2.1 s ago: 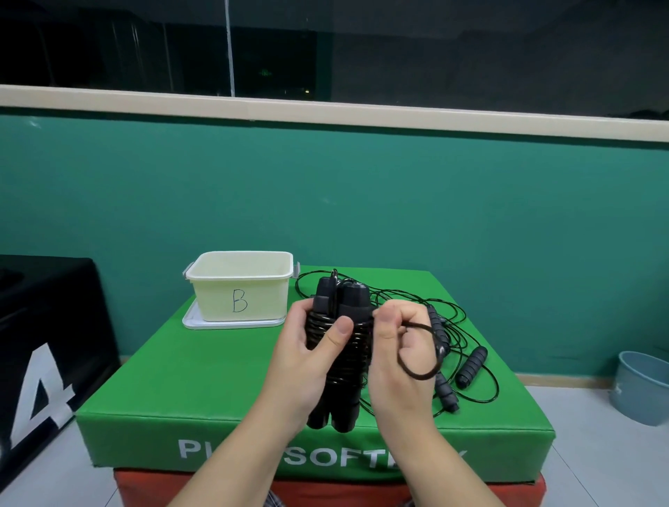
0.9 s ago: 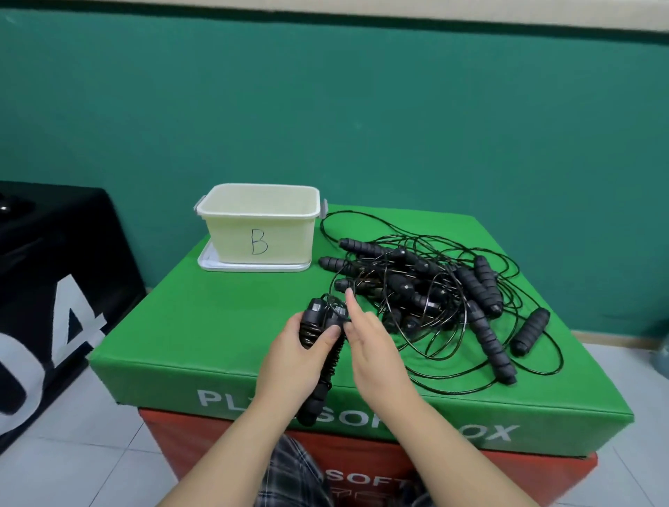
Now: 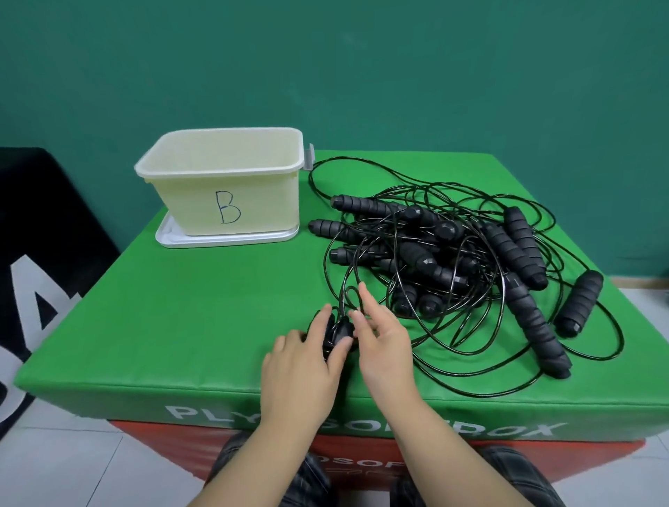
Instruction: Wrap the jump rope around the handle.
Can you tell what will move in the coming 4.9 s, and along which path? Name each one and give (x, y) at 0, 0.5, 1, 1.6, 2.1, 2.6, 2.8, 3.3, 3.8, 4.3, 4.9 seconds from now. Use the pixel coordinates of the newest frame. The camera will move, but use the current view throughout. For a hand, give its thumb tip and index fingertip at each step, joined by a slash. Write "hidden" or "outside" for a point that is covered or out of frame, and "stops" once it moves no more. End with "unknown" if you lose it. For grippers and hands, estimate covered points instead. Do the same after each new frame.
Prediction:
black jump rope with foam handles: (334, 337) (349, 345) (342, 335) (339, 346) (323, 371) (322, 378) (321, 379) (318, 349) (314, 347) (317, 345) (311, 343)
left hand: (346, 334)/(325, 296) (340, 324)/(335, 317) (333, 326)/(324, 313) (330, 333)/(328, 318) (306, 327)/(322, 318) (308, 326)/(311, 321) (305, 326)/(313, 329) (285, 300)/(296, 296) (280, 305)/(291, 301) (288, 321)/(284, 326) (301, 314)/(277, 344)
right hand: (353, 312)/(356, 279) (363, 327)/(360, 300) (349, 324)/(344, 316) (344, 339)/(334, 331) (340, 332)/(327, 325) (334, 333)/(322, 321) (332, 334)/(321, 319) (292, 340)/(321, 311) (307, 344)/(329, 292) (317, 331)/(316, 301) (282, 374)/(311, 291)

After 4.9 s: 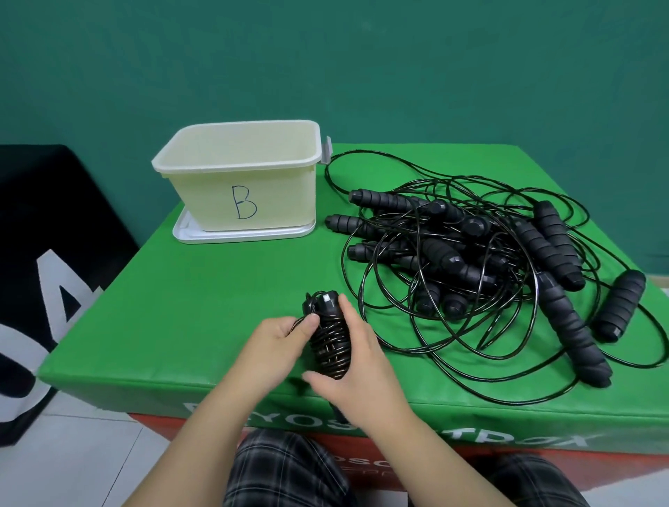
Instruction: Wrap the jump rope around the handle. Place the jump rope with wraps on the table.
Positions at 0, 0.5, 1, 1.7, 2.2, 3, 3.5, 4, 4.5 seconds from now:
black jump rope with foam handles: (330, 343) (316, 332) (308, 342) (247, 304) (248, 301) (237, 254) (241, 232) (247, 233) (247, 233)
left hand: (320, 313)/(296, 343) (324, 326)/(298, 372) (265, 320)/(275, 346) (257, 292)/(229, 267) (287, 317)/(263, 288) (247, 269)/(264, 238) (260, 245)/(266, 214) (311, 280)/(303, 247) (347, 290)/(342, 259)
right hand: (301, 374)/(331, 290) (315, 355)/(337, 333) (288, 376)/(335, 309) (341, 321)/(337, 308) (344, 322)/(338, 312) (349, 310)/(345, 290) (348, 299)/(344, 281) (362, 297)/(347, 279) (464, 180)/(495, 164)

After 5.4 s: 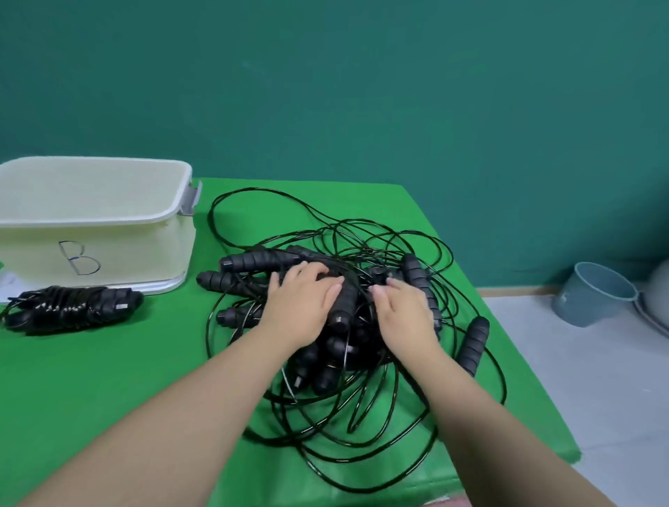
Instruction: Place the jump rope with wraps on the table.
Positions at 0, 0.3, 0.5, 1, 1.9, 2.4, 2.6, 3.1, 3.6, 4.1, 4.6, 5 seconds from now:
black jump rope with foam handles: (415, 287) (411, 289) (410, 289) (418, 249) (418, 277) (495, 362) (541, 399) outside outside outside outside outside
left hand: (335, 280)/(343, 271) (336, 284)/(345, 276) (335, 284)/(345, 275) (338, 282)/(340, 273) outside unknown
right hand: (376, 285)/(371, 285) (389, 306)/(429, 288) (387, 308)/(425, 300) (404, 283)/(422, 262) (394, 320)/(428, 300) (415, 373)/(454, 353) (443, 414)/(456, 398) outside outside outside outside outside

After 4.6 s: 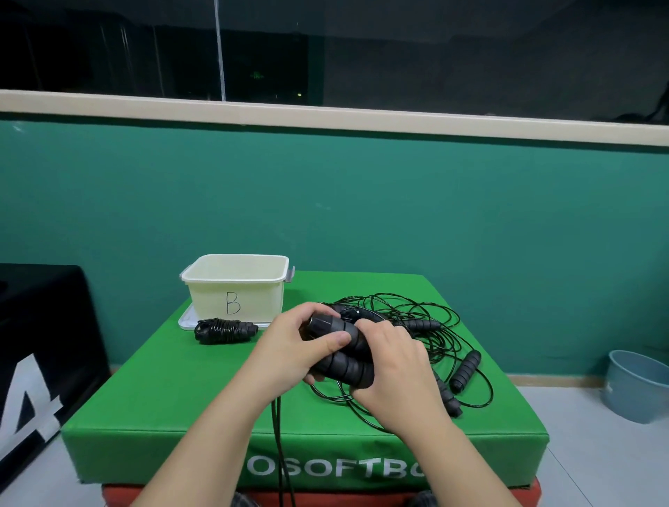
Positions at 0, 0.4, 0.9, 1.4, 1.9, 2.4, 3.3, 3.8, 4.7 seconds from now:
black jump rope with foam handles: (342, 349) (343, 352) (398, 317) (370, 328) (417, 306) (354, 384) (338, 314) (326, 323) (321, 317)
left hand: (345, 336)/(342, 315) (336, 333)/(332, 322) (329, 333)/(327, 349) (360, 386)/(357, 374) (287, 332)/(287, 344) (305, 275)/(296, 305) (353, 332)/(353, 350) (338, 342)/(330, 373) (309, 335)/(323, 355)
right hand: (356, 388)/(354, 329) (374, 378)/(366, 332) (374, 340)/(386, 343) (352, 355)/(362, 352) (404, 329)/(414, 309) (390, 421)/(372, 376) (353, 329)/(356, 294) (335, 348)/(348, 322) (328, 313)/(339, 325)

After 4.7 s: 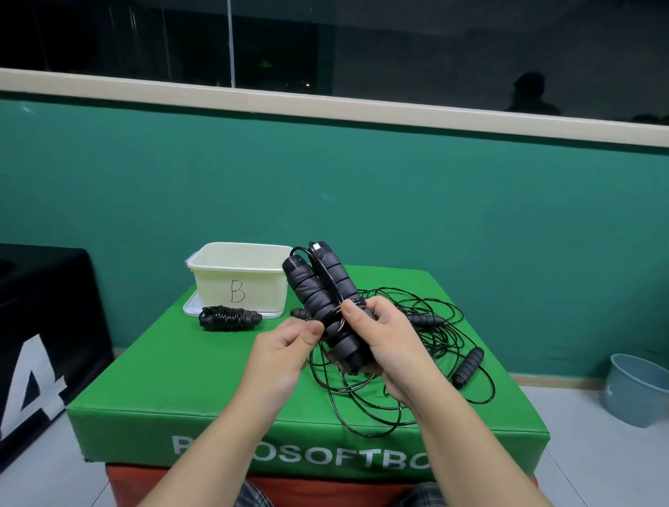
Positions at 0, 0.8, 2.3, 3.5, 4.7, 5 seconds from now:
black jump rope with foam handles: (330, 306) (338, 295) (350, 290) (342, 292) (332, 292) (312, 293)
left hand: (318, 323)/(332, 344) (322, 317)/(332, 312) (341, 323)/(360, 319) (331, 298)/(329, 340) (316, 300)/(332, 332) (311, 293)/(286, 342)
right hand: (337, 303)/(347, 315) (343, 311)/(344, 309) (349, 312)/(377, 277) (358, 296)/(360, 268) (355, 285)/(356, 267) (312, 329)/(325, 273)

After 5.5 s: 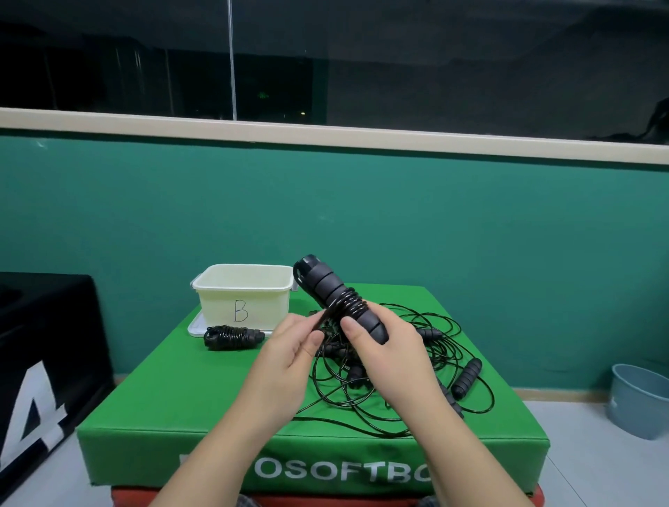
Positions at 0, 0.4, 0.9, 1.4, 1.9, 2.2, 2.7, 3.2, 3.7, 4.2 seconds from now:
black jump rope with foam handles: (341, 300) (335, 305) (325, 307) (333, 302) (343, 312) (342, 313) (353, 297) (340, 311) (333, 312) (330, 314)
left hand: (322, 329)/(338, 322) (320, 320)/(316, 311) (314, 316)/(311, 354) (314, 312)/(322, 341) (329, 319)/(338, 321) (340, 337)/(349, 326) (322, 326)/(323, 343) (325, 319)/(324, 343) (309, 307)/(300, 347) (316, 308)/(295, 354)
right hand: (341, 320)/(345, 305) (349, 313)/(339, 316) (352, 309)/(346, 296) (332, 334)/(363, 279) (344, 330)/(373, 282) (342, 333)/(368, 286) (358, 317)/(378, 284) (373, 304)/(349, 323) (342, 322)/(351, 288) (322, 344)/(352, 278)

